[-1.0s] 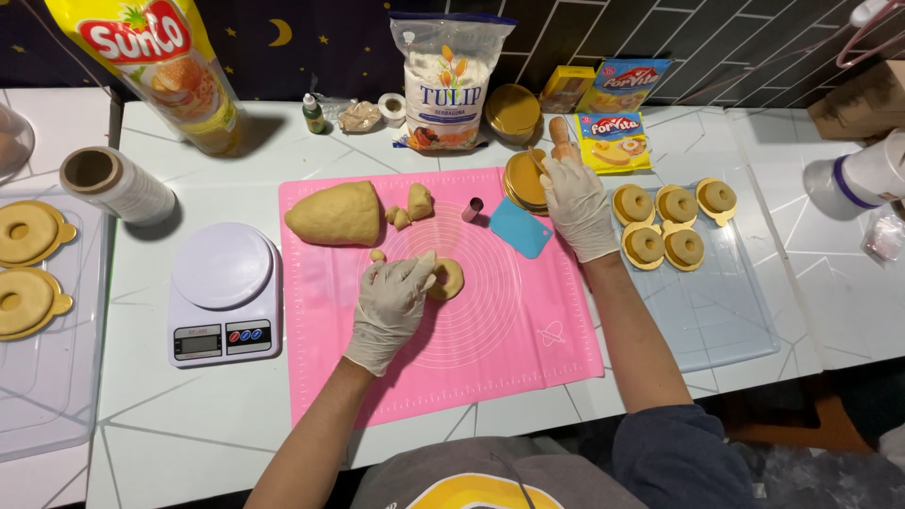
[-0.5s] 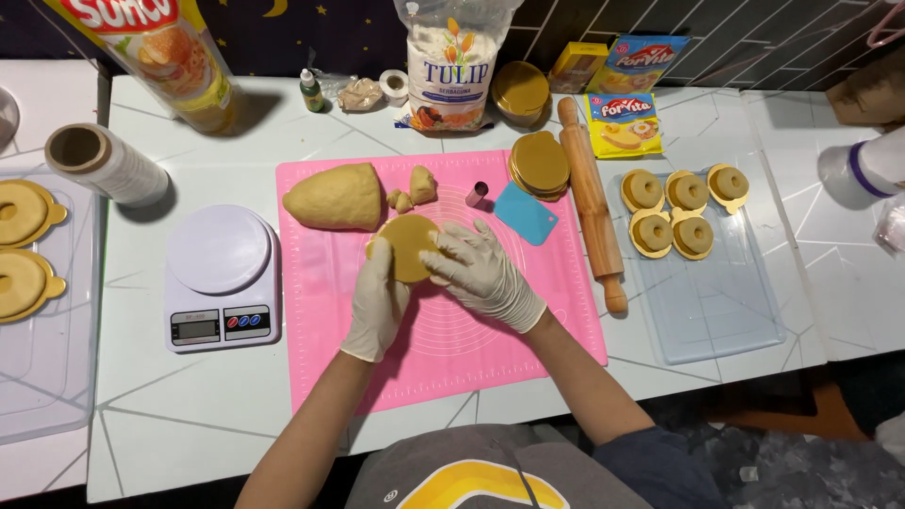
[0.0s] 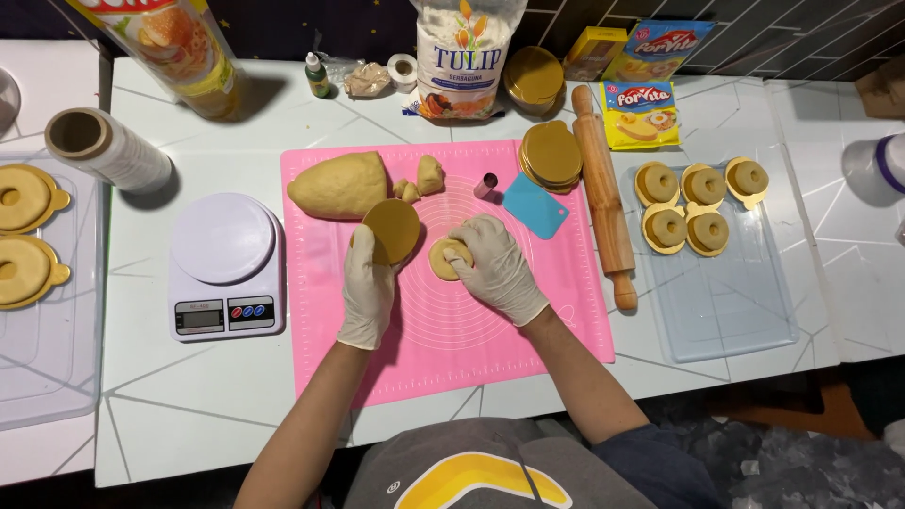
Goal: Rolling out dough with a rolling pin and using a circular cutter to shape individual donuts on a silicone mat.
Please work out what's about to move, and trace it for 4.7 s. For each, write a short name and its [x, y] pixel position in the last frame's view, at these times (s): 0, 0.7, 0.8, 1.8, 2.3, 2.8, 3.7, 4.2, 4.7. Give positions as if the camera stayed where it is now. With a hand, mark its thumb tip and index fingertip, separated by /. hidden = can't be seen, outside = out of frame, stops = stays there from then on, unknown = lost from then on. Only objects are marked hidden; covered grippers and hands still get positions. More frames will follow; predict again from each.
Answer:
round gold cake board: [390, 230] [437, 249] [442, 249] [436, 254] [439, 242] [438, 244] [440, 239] [435, 254] [443, 272]
raw dough donut ring: [451, 257] [442, 270] [443, 260] [439, 257] [437, 247] [446, 249] [435, 243] [434, 257] [444, 275]
left hand: [364, 221]/[383, 213] [404, 231]/[424, 224] [419, 229]/[444, 224] [422, 242]/[429, 237] [413, 236]/[421, 219] [436, 243]/[440, 226] [429, 240]/[428, 222] [420, 244]/[421, 242] [442, 257]/[438, 257]
right hand: [448, 257]/[450, 235] [444, 264]/[450, 247] [444, 253]/[452, 236] [473, 260]/[452, 222] [468, 256]/[468, 211] [433, 279]/[458, 221] [464, 251]/[462, 240] [460, 264]/[456, 223] [477, 276]/[449, 241]

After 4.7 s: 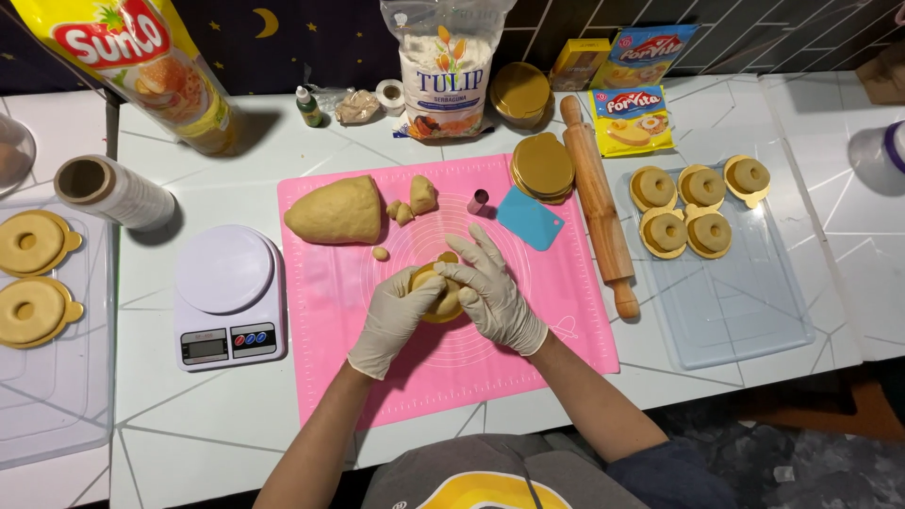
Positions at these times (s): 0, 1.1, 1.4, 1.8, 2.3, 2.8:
round gold cake board: [438, 291] [442, 290] [570, 241] [776, 211] [761, 220] [750, 223]
raw dough donut ring: [438, 294] [442, 290] [568, 236] [779, 204] [765, 214] [752, 216]
left hand: [437, 276]/[434, 276] [418, 259]/[437, 262] [411, 264]/[434, 252] stops
right hand: [468, 296]/[440, 261] [464, 269]/[458, 265] [601, 236]/[598, 236] [793, 229]/[789, 229] [779, 236]/[774, 227] [791, 237]/[774, 243]

